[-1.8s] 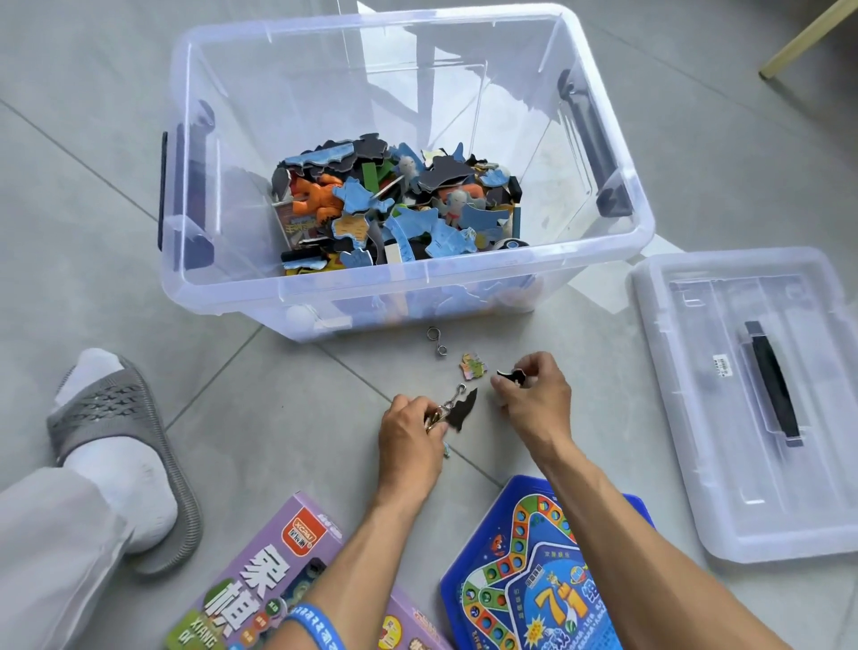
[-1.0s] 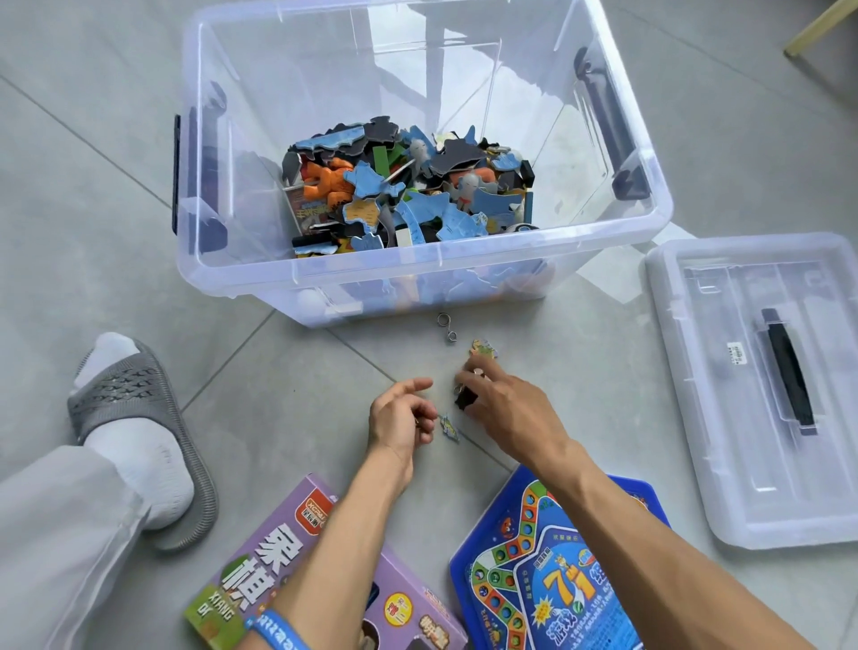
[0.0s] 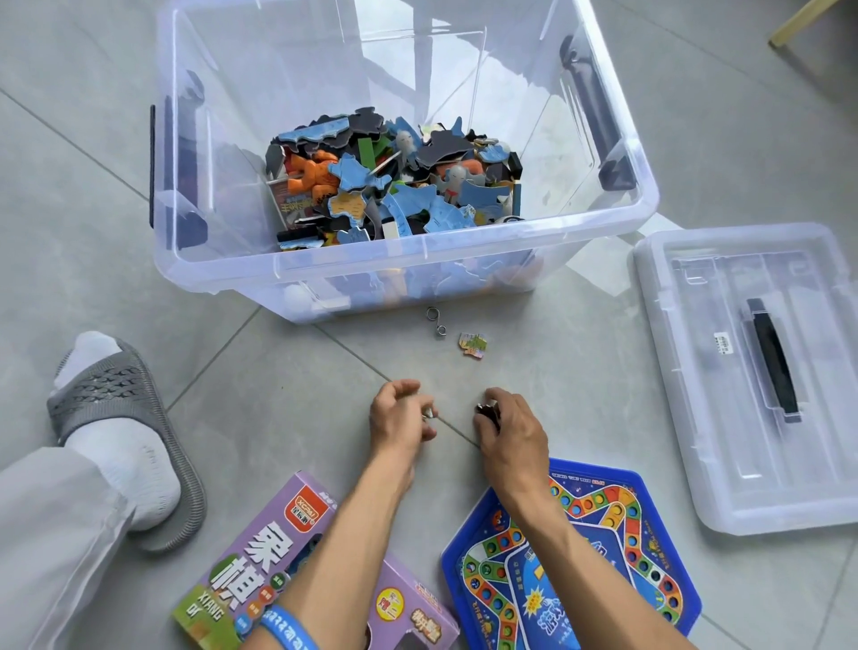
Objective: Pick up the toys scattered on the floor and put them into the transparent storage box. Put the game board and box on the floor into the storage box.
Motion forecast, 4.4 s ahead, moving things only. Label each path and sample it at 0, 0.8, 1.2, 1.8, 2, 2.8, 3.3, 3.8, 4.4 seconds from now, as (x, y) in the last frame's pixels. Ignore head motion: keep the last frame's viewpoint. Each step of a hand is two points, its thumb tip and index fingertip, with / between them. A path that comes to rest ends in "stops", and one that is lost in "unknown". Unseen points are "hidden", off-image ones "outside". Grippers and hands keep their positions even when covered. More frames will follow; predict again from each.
small colorful puzzle piece with black back: (472, 346) (472, 346) (472, 346) (472, 346) (472, 346) (472, 346) (472, 346) (472, 346) (369, 363)
twisted metal ring puzzle: (437, 322) (437, 322) (437, 322) (440, 334) (443, 349) (474, 354) outside hidden hidden
metal double-loop puzzle: hidden (492, 417) (492, 417) (482, 408) (475, 403) (524, 389) hidden hidden hidden
handful of black puzzle pieces: (488, 413) (538, 227) hidden hidden hidden hidden hidden hidden hidden
handful of small metal and dark toy pieces: (428, 414) (440, 288) hidden hidden hidden hidden hidden hidden hidden
left hand: (423, 404)/(423, 391) (452, 214)/(459, 246) (348, 105)/(375, 105) (425, 337)/(442, 324) (434, 348)/(436, 346) (470, 363)/(464, 366) outside/(387, 5) (344, 410)/(350, 391) (391, 367)/(389, 361)
right hand: (481, 411)/(484, 398) (529, 172)/(523, 142) (601, 116)/(569, 114) (489, 423)/(490, 424) (480, 412)/(490, 414) (513, 399)/(513, 391) (520, 90)/(522, 102) (450, 463)/(437, 456) (439, 542)/(437, 500)

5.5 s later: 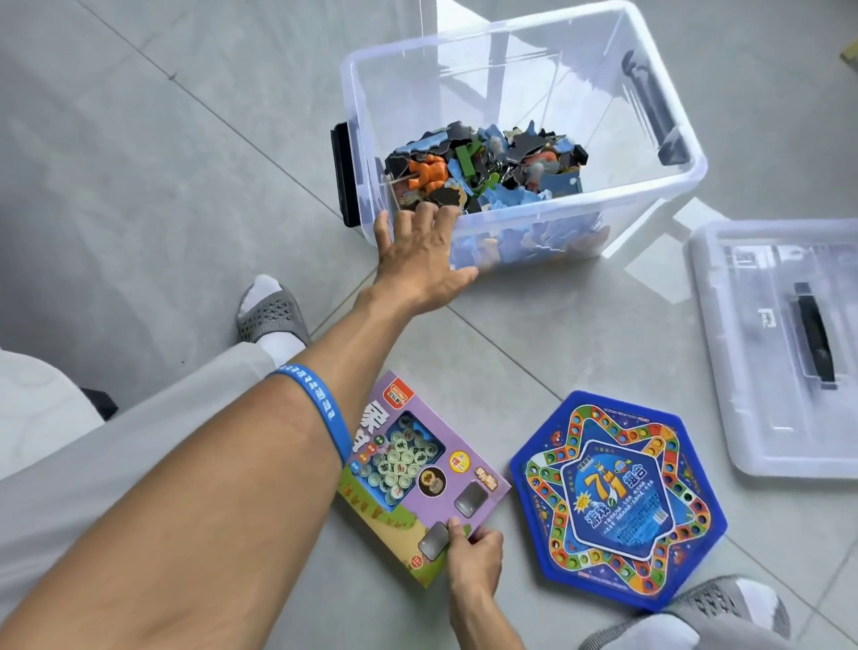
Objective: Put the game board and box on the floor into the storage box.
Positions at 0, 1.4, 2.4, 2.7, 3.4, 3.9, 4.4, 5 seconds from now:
transparent storage box: (516, 145) (509, 148) (496, 265) (502, 204) stops
purple Chinese chess box: (413, 476) (774, 434) (413, 267) stops
blue hexagonal game board: (618, 499) (618, 499) (618, 499) (618, 499) (606, 491) (592, 474) (593, 352) (494, 195)
left hand: (470, 267)/(457, 214) (501, 257)/(487, 207) (460, 370)/(464, 349) (456, 315)/(450, 277) (548, 493)/(539, 500) (512, 473)/(508, 477) (432, 348)/(443, 349) (411, 240)/(416, 233)
right hand: (456, 517)/(466, 538) outside (593, 290)/(577, 262) (705, 416)/(694, 387) (680, 489)/(705, 508) (699, 483)/(682, 476) (792, 324)/(735, 316) (594, 207)/(591, 195)

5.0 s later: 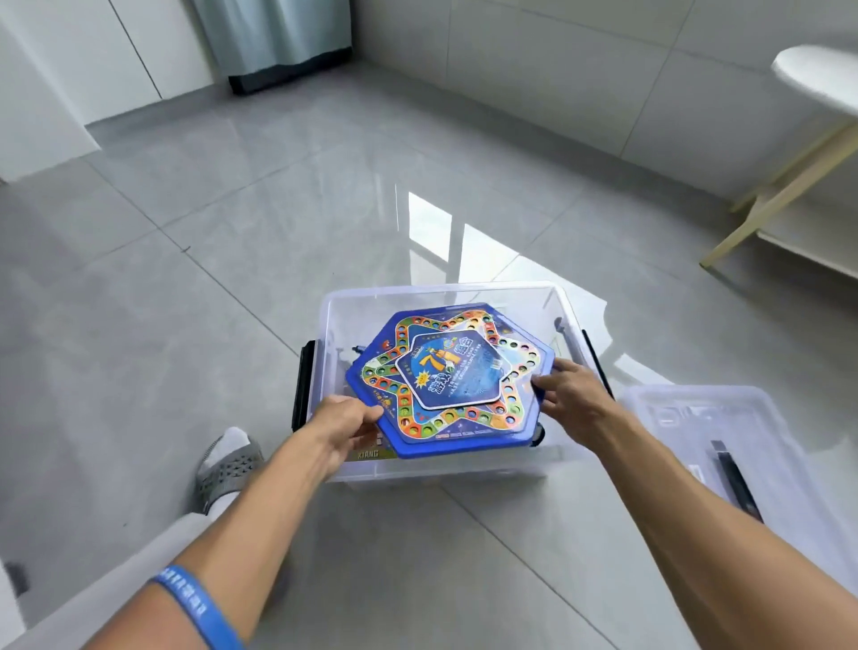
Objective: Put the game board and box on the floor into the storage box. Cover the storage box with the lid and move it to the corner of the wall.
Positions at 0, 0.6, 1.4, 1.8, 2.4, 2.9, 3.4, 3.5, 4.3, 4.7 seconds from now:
transparent lid with black handle: (735, 482) (735, 482) (739, 515) (717, 429) (524, 413) (475, 429) (475, 435) (471, 436) (459, 454) (465, 455)
blue hexagonal game board: (450, 373) (449, 461) stops
left hand: (380, 408)/(385, 403) (475, 470)/(466, 437) (488, 464)/(491, 437) (490, 483)/(492, 449) (378, 648)/(394, 591) (397, 622)/(370, 545) (380, 576)/(362, 531) (369, 572)/(354, 529) (366, 547)/(324, 502) (387, 523)/(351, 448)
right hand: (531, 384)/(528, 373) (560, 424)/(553, 411) (680, 575)/(687, 574) (682, 460)/(696, 459) (607, 567)/(598, 530) (604, 538)/(587, 514) (604, 536)/(585, 506) (608, 533)/(595, 512) (556, 531)/(547, 497) (505, 524)/(518, 448)

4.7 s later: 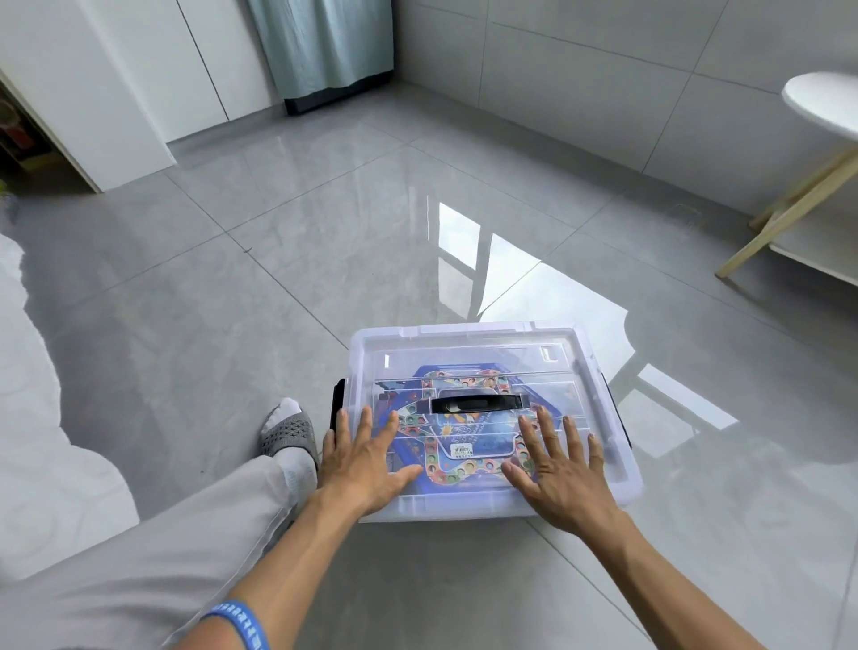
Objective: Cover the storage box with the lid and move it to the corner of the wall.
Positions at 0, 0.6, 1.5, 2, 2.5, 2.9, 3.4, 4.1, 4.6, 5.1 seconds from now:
transparent storage box: (485, 432) (485, 432) (485, 432) (485, 432) (485, 432) (483, 435) (492, 189) outside outside outside
transparent lid with black handle: (483, 415) (481, 419) (479, 422) (477, 422) (486, 432) (484, 424) (491, 173) outside outside outside
blue hexagonal game board: (469, 426) (469, 426) (469, 426) (469, 426) (469, 426) (472, 435) (479, 206) outside outside outside
left hand: (419, 462)/(392, 406) (366, 424)/(345, 434) (492, 458)/(473, 410) (490, 459)/(472, 410) (401, 462)/(378, 407) (359, 376)/(353, 402) (298, 136)/(322, 162) outside outside outside
right hand: (512, 462)/(526, 411) (510, 474)/(523, 422) (594, 423)/(632, 420) (604, 422)/(625, 422) (632, 449)/(652, 410) (584, 405)/(601, 408) (630, 112)/(643, 148) outside outside outside

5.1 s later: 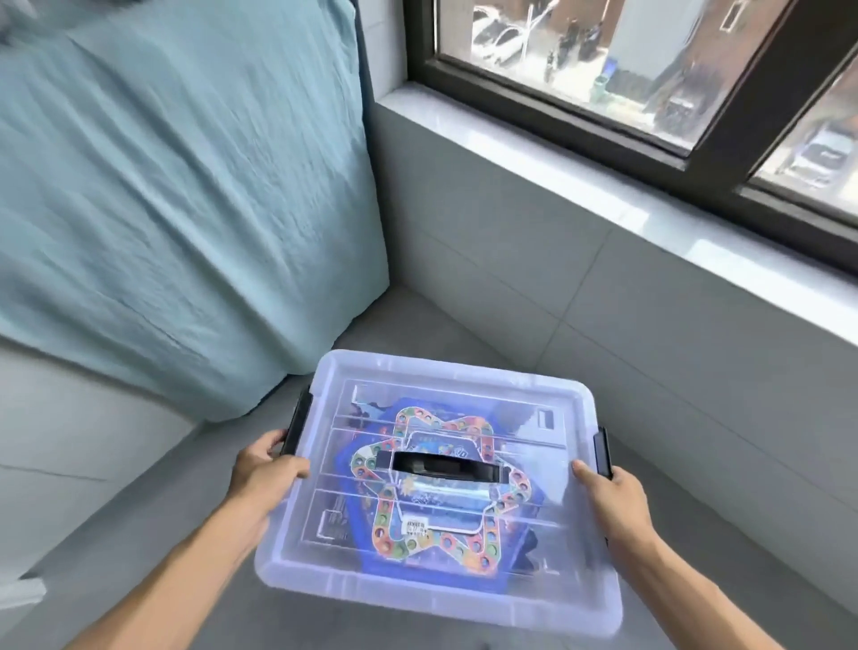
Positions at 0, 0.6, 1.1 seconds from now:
transparent storage box: (445, 489) (422, 362) (420, 346)
transparent lid with black handle: (445, 478) (422, 355) (420, 337)
blue hexagonal game board: (440, 489) (417, 368) (416, 347)
left hand: (307, 465)/(304, 425) (365, 319)/(366, 313) (403, 371)/(402, 341)
right hand: (571, 454)/(580, 479) (483, 362)/(496, 381) (485, 349)/(493, 361)

